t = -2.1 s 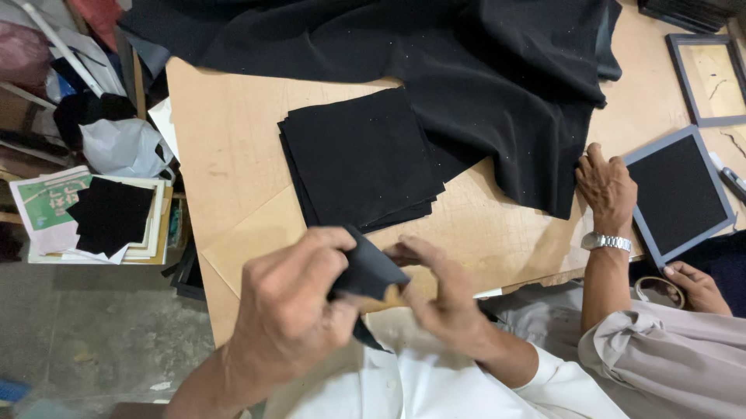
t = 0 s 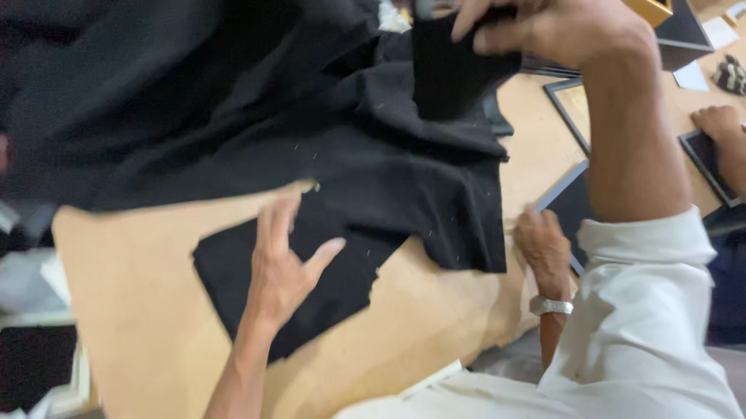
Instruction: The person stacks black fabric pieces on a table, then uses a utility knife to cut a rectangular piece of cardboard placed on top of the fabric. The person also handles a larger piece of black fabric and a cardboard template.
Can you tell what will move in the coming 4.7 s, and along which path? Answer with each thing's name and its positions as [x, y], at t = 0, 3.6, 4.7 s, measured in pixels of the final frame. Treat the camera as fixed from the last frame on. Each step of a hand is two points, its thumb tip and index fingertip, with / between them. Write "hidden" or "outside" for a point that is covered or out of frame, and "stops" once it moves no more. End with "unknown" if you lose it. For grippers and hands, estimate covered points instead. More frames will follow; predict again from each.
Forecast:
left hand: [338, 246]/[298, 196] [300, 259]/[276, 230] [246, 243]/[213, 214]

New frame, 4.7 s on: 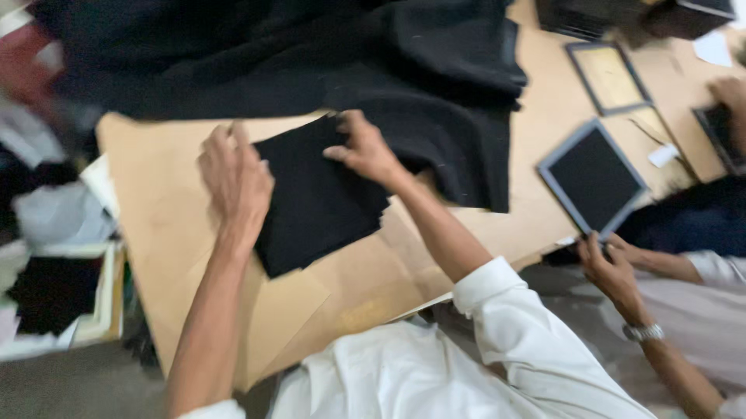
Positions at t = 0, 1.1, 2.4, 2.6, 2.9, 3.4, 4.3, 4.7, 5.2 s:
single black fabric square: hidden outside outside outside outside [389, 97] [318, 157] [297, 175] hidden
large black fabric sheet: [315, 64] [300, 22] [296, 40] stops
left hand: [270, 166]/[241, 131] [305, 199]/[293, 176] [300, 214]/[287, 191] [301, 215]/[289, 191] [311, 202]/[297, 179] [353, 178]/[311, 124] [199, 64]/[188, 51] [281, 229]/[285, 217] [291, 250]/[259, 220]
right hand: [328, 148]/[342, 110] [383, 152]/[386, 142] outside outside outside [394, 71]/[394, 61] [337, 30]/[335, 30] [363, 193]/[356, 190] [363, 221]/[366, 197]

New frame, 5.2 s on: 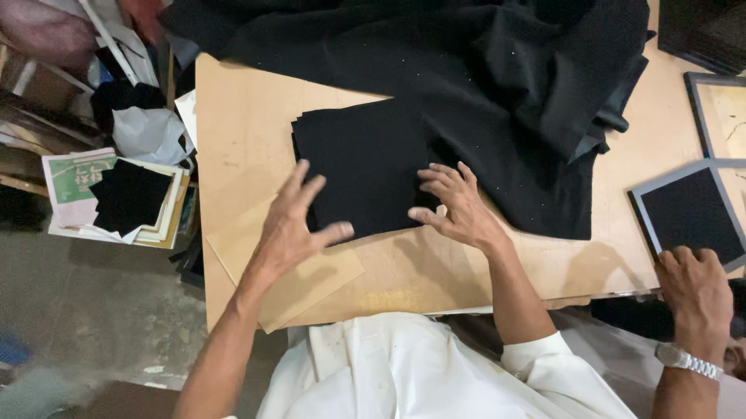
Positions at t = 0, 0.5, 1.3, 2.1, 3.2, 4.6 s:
stack of black fabric squares: [364, 169] [375, 156] [371, 168] [325, 174] [323, 186] [485, 141]
large black fabric sheet: [466, 64] [466, 64] [466, 64] outside outside outside
left hand: [337, 223]/[314, 187] [341, 166]/[309, 157] [343, 173]/[330, 157] [295, 187]/[283, 165] [289, 196]/[277, 169] [536, 108]/[553, 71]
right hand: [412, 212]/[421, 189] [393, 200]/[396, 165] [397, 202]/[406, 166] [429, 2]/outside [397, 34]/outside [491, 189]/[501, 158]

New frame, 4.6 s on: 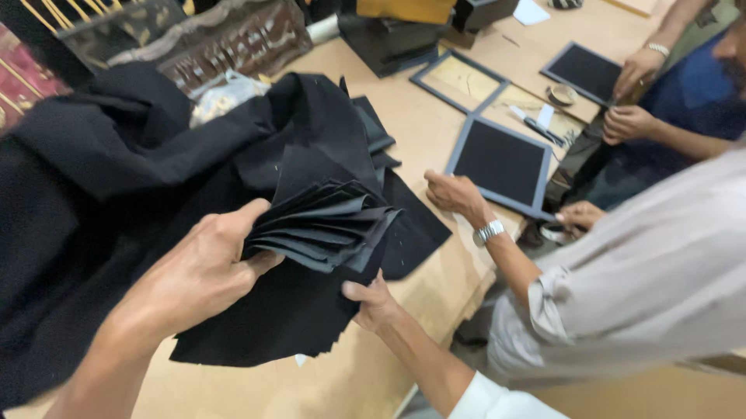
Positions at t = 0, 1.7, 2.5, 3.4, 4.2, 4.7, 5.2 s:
large black fabric sheet: [163, 186] [200, 216] [188, 290] [213, 394] [248, 393] [256, 383] [234, 404]
left hand: [277, 255]/[269, 220] [304, 353]/[297, 336] [203, 332]/[194, 316] [260, 330]/[243, 308] [273, 303]/[241, 261] [262, 292]/[235, 266] [222, 273]/[198, 269]
right hand: [337, 289]/[331, 254] [356, 132]/[361, 127] [374, 309]/[367, 287] outside outside/[261, 400] outside [337, 365]/[324, 329]

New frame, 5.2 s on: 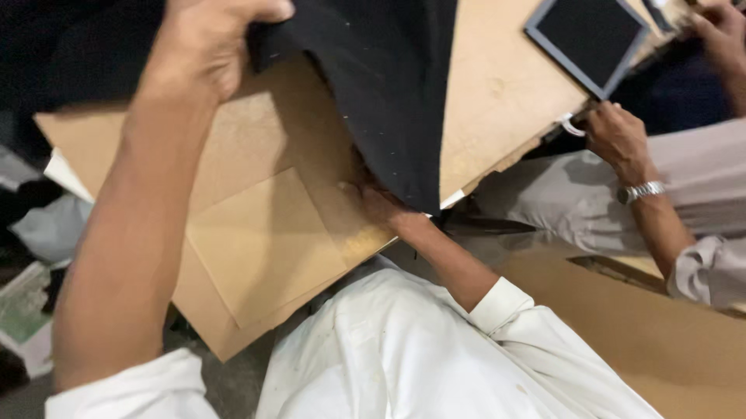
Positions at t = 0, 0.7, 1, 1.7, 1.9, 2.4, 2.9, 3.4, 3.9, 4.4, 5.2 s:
large black fabric sheet: [338, 58] [288, 61] [259, 81] [179, 139] [147, 110] outside outside [118, 21] stops
square cardboard template: [268, 244] [268, 244] [268, 244] [263, 261] [272, 279] [378, 201] [275, 120] [286, 127] [282, 135] stops
left hand: [282, 8]/outside [228, 143]/[222, 96] [226, 163]/[220, 146] [241, 156]/[240, 134] [231, 140]/[227, 120] [158, 32]/[153, 24] [150, 28]/[134, 5] [245, 126]/[241, 125] [232, 133]/[238, 133] [231, 134]/[238, 130] [233, 137]/[236, 138]
right hand: [356, 188]/[351, 151] [399, 210]/[400, 185] [434, 206]/[426, 183] [271, 278]/[220, 213] [255, 286]/[225, 248] [437, 220]/[447, 200] [268, 184]/[238, 152] [342, 160]/[363, 132] [345, 157]/[360, 136] [344, 163]/[360, 140] [345, 167]/[359, 144]

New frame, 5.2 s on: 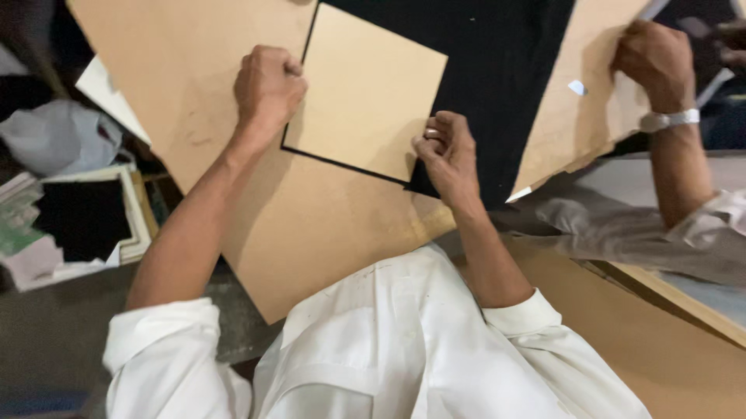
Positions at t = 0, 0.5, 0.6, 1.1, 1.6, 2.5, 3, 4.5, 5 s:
small metal razor blade: [576, 87] hidden hidden hidden [617, 74] [415, 10] outside [440, 125] [441, 123]
left hand: [293, 78]/[296, 80] [342, 100]/[337, 73] [359, 120]/[353, 90] [364, 143]/[351, 107] [402, 135]/[399, 118] [380, 81]/[349, 39] [345, 64]/outside [299, 90]/[297, 81] [294, 88]/[296, 76]
right hand: [417, 139]/[435, 115] [570, 105]/[582, 76] [567, 103]/[584, 68] [573, 89]/[572, 91] [611, 38]/[625, 54] [419, 34]/[418, 22] [344, 9]/outside [439, 131]/[442, 130] [441, 127]/[441, 125]

